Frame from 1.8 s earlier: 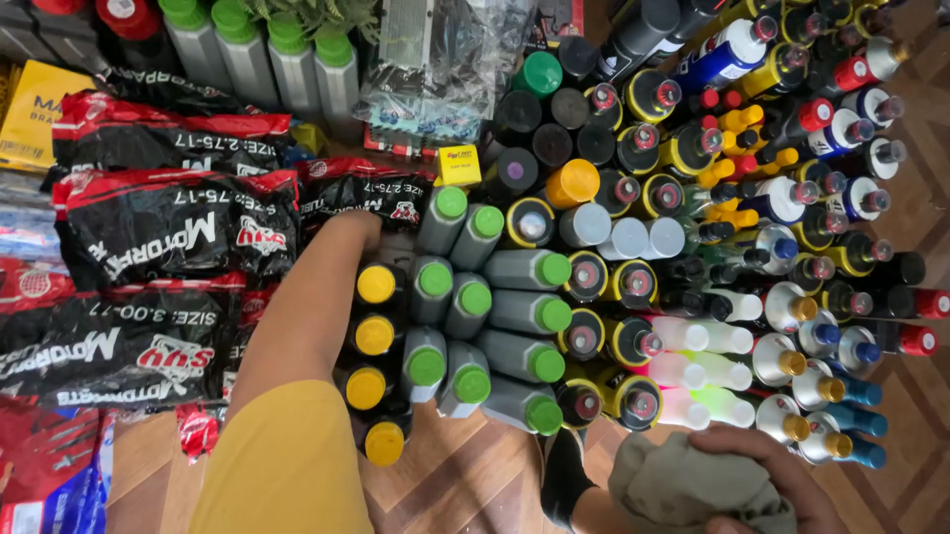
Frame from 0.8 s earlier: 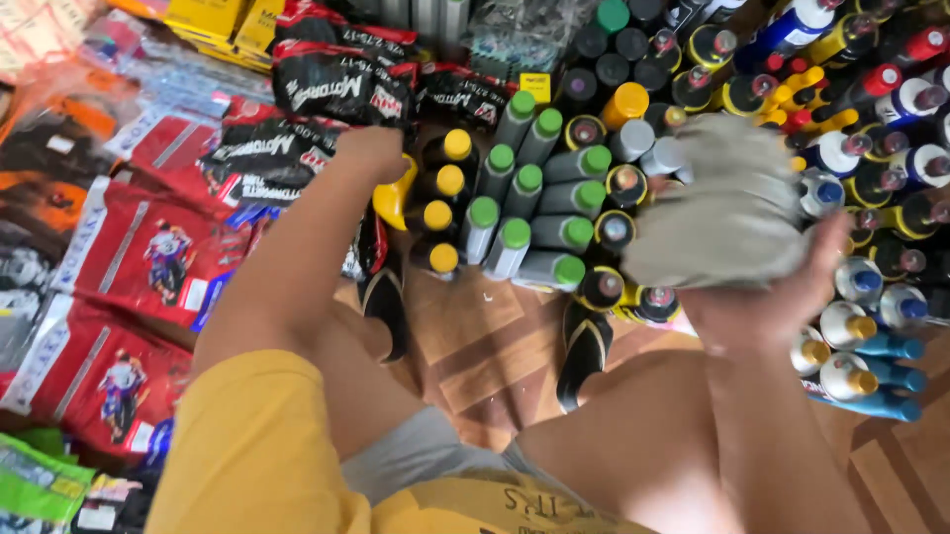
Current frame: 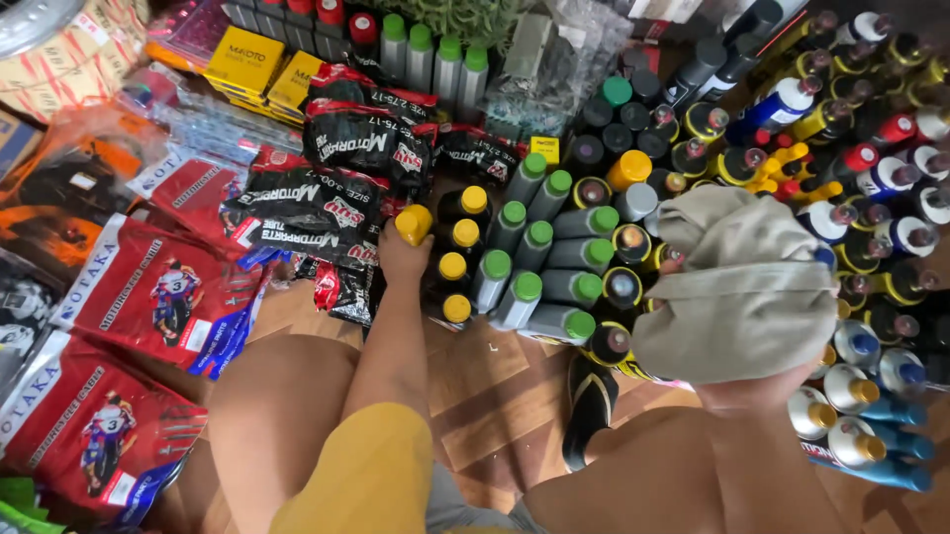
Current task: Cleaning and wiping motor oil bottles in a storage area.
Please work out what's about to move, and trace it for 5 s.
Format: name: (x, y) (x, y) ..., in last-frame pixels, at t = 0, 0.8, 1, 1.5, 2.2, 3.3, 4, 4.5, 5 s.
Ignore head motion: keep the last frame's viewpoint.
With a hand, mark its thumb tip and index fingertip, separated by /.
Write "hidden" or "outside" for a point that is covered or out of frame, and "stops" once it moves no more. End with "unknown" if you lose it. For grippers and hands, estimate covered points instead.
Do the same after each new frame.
grey wiping cloth: (738, 285) (683, 269) (584, 281) (488, 203) (535, 218) (537, 237) (526, 343) (427, 317) (505, 255)
yellow Shell Advance oil bottle: (411, 227) (399, 159) (423, 224) (446, 306) (430, 276) (425, 253) (434, 273) (415, 192) (392, 216)
left hand: (432, 238)/(392, 216) (399, 138)/(364, 119) (350, 158)/(354, 142) (428, 249)/(412, 226) (389, 231)/(390, 215) (377, 191)/(387, 188) (352, 347)/(395, 165) (389, 199)/(373, 185) (307, 181)/(354, 165)
right hand: (810, 299)/(749, 264) (785, 278)/(712, 215) (551, 349)/(608, 263) (496, 231)/(497, 178) (521, 261)/(558, 200) (539, 202)/(500, 204) (518, 252)/(481, 260) (416, 344)/(415, 317) (504, 278)/(542, 213)

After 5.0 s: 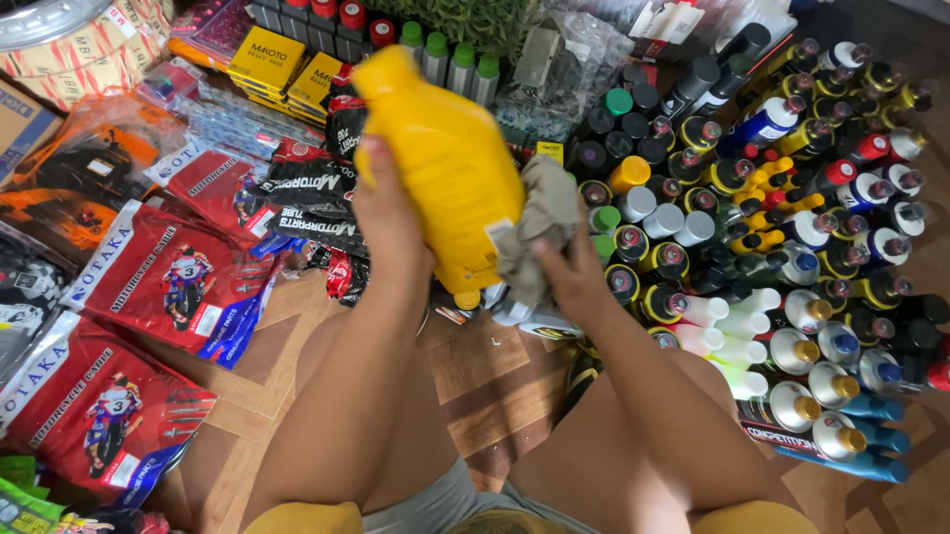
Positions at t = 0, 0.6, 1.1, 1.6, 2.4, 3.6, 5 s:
grey wiping cloth: (537, 225) (566, 217) (612, 178) (648, 201) (565, 249) (617, 226) (594, 254)
yellow Shell Advance oil bottle: (445, 178) (453, 191) (543, 249) (559, 307) (521, 237) (516, 246) (430, 215)
left hand: (371, 145)/(405, 139) (353, 185)/(436, 127) (525, 239)/(534, 176) (584, 294)/(579, 225) (504, 225)/(515, 176) (499, 233)/(487, 168) (442, 239)/(415, 211)
right hand: (537, 245)/(571, 188) (555, 245)/(568, 214) (601, 207)/(622, 178) (606, 226)/(686, 148) (526, 293)/(580, 217) (657, 223)/(611, 201) (615, 215)/(576, 228)

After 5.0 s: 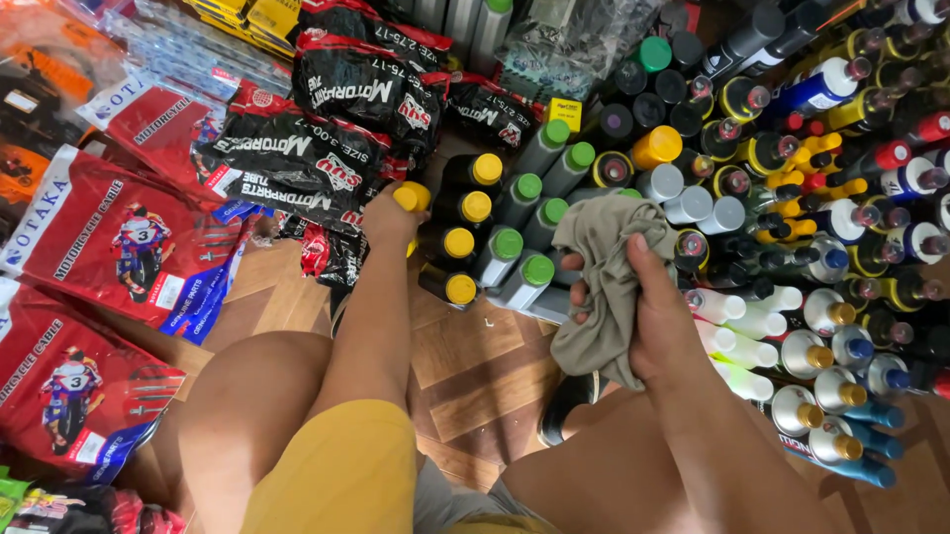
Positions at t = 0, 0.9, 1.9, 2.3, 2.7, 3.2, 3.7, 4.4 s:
grey wiping cloth: (606, 282) (628, 294) (610, 303) (573, 350) (620, 323) (577, 401) (499, 364) (508, 380)
yellow Shell Advance oil bottle: (410, 208) (381, 267) stops
black Havoline oil bottle with yellow cap: (450, 286) (450, 286) (530, 381) (483, 330) (525, 335) (514, 271) (471, 211) (484, 237)
left hand: (428, 218)/(397, 183) (431, 313)/(425, 258) (526, 437)/(510, 351) (496, 365)/(467, 285) (520, 347)/(491, 273) (384, 244)/(450, 200) (395, 237)/(491, 192) (418, 250)/(496, 228)
right hand: (638, 239)/(587, 245) (727, 252)/(635, 235) (600, 305)/(614, 261) (556, 433)/(610, 338) (630, 325)/(624, 260) (633, 296)/(576, 255) (482, 422)/(472, 379) (463, 434)/(475, 371)

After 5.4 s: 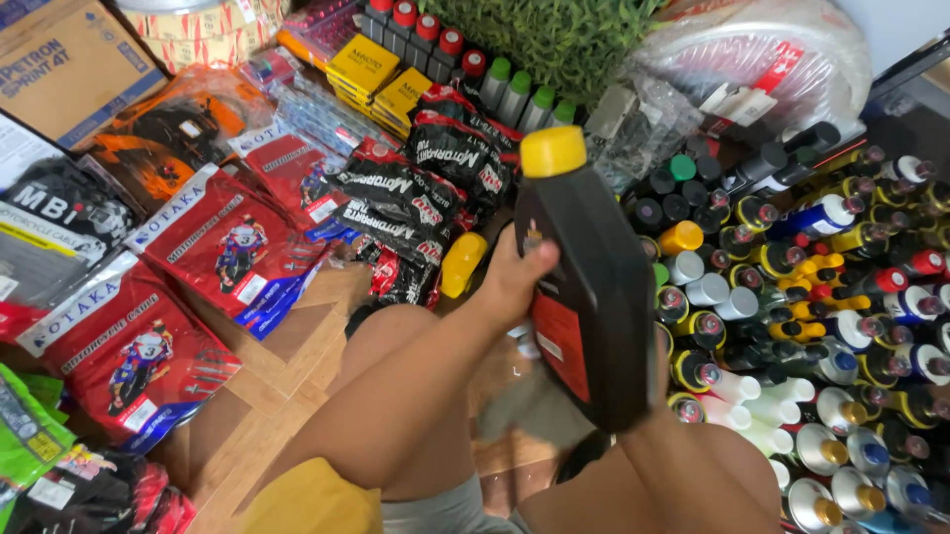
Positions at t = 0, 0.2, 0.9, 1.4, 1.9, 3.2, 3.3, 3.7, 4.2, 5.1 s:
grey wiping cloth: (531, 408) (664, 311) (623, 280) (608, 321) (616, 287) (622, 377) (626, 370) (663, 297) (678, 300) (601, 301)
black Havoline oil bottle with yellow cap: (586, 282) (560, 250) (563, 280) (531, 239) (544, 222) (577, 215) (579, 221) (611, 281) (613, 357) (492, 364)
left hand: (544, 258)/(572, 219) (513, 200)/(537, 192) (578, 252)/(549, 232) (506, 187)/(501, 185) (499, 203)/(561, 209) (518, 198)/(515, 154) (549, 223)/(526, 170) (599, 326)/(590, 218) (580, 413)/(618, 321) (480, 376)/(524, 363)
right hand: (649, 315)/(605, 287) (680, 336)/(640, 292) (585, 302)/(622, 246) (564, 333)/(584, 285) (587, 327)/(631, 273) (684, 268)/(616, 243) (677, 267)/(617, 253) (603, 320)/(686, 275) (679, 316)/(660, 281) (588, 321)/(608, 283)

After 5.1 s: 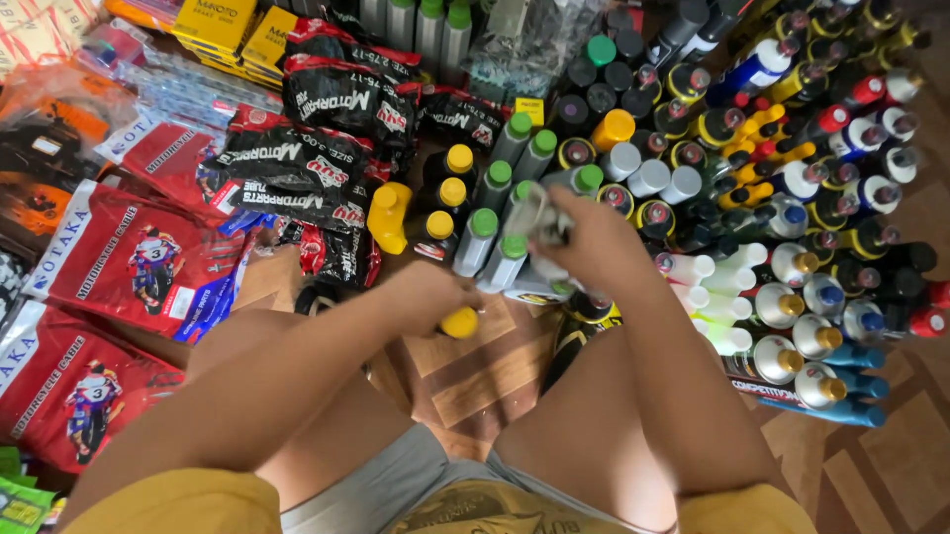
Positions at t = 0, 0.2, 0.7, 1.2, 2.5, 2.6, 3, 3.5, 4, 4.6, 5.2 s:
grey wiping cloth: (540, 225) (538, 211) (531, 231) (522, 237) (559, 218) (564, 206) (549, 217) (625, 194) (540, 196) (530, 231) (504, 284)
black Havoline oil bottle with yellow cap: (448, 314) (431, 307) (424, 269) stops
black Havoline oil bottle with yellow cap: (432, 233) (432, 233) (432, 233) (432, 233) (444, 228) (443, 221) (513, 214) (531, 181) (491, 177) (475, 148) (413, 128)
left hand: (440, 328)/(482, 305) (423, 328)/(454, 293) (416, 275)/(429, 263) (438, 278)/(444, 255) (446, 238)/(445, 215) (441, 228)/(441, 204) (524, 214)/(503, 128) (467, 212)/(490, 179) (439, 176)/(489, 172) (434, 163)/(475, 158) (431, 213)/(396, 163)
right hand: (530, 250)/(544, 204) (526, 242)/(537, 189) (525, 259)/(532, 194) (519, 264)/(524, 204) (546, 211)/(544, 185) (574, 184)/(565, 175) (488, 271)/(542, 155) (555, 217)/(570, 178) (528, 276)/(491, 211) (491, 289)/(479, 227) (513, 254)/(472, 234)

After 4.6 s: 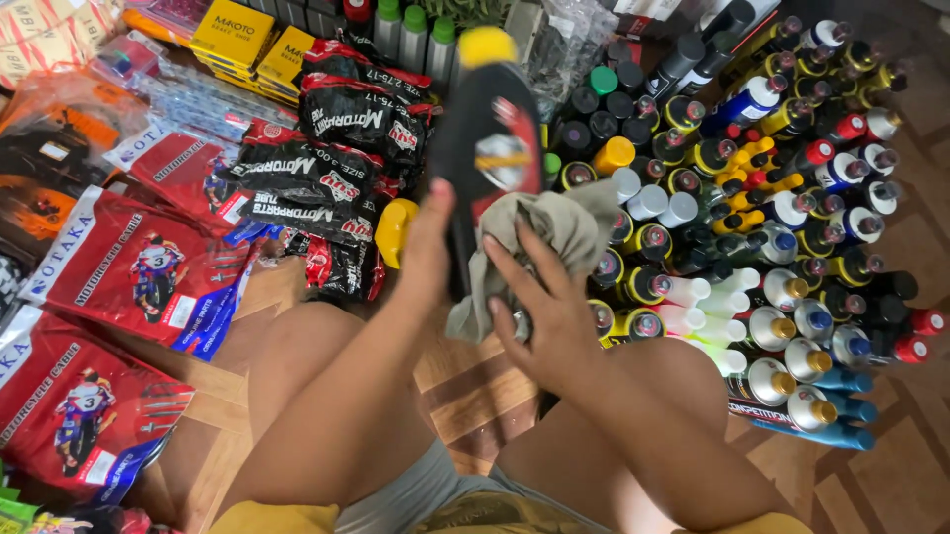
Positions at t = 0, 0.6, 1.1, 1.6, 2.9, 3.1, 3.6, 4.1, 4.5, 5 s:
grey wiping cloth: (537, 249) (508, 300) (566, 208) (619, 278) (531, 304) (578, 289) (548, 273) (574, 225) (612, 220) (569, 265)
black Havoline oil bottle with yellow cap: (490, 171) (439, 152) (589, 258) (551, 183) (468, 203) (523, 202) (456, 196) (565, 328) (548, 278) (482, 198)
left hand: (445, 183)/(481, 179) (443, 231)/(408, 182) (552, 310)/(534, 238) (491, 240)/(503, 192) (482, 202)/(404, 141) (467, 196)/(446, 153) (382, 178)/(473, 164) (559, 277)/(565, 247) (503, 226)/(551, 222) (382, 169)/(412, 163)
right hand: (498, 305)/(489, 244) (519, 271)/(478, 252) (676, 229)/(657, 212) (640, 278)/(600, 242) (473, 371)/(512, 234) (524, 312)/(585, 235) (526, 308)/(539, 245) (579, 244)/(596, 190) (595, 243)/(598, 223) (553, 305)/(570, 214)

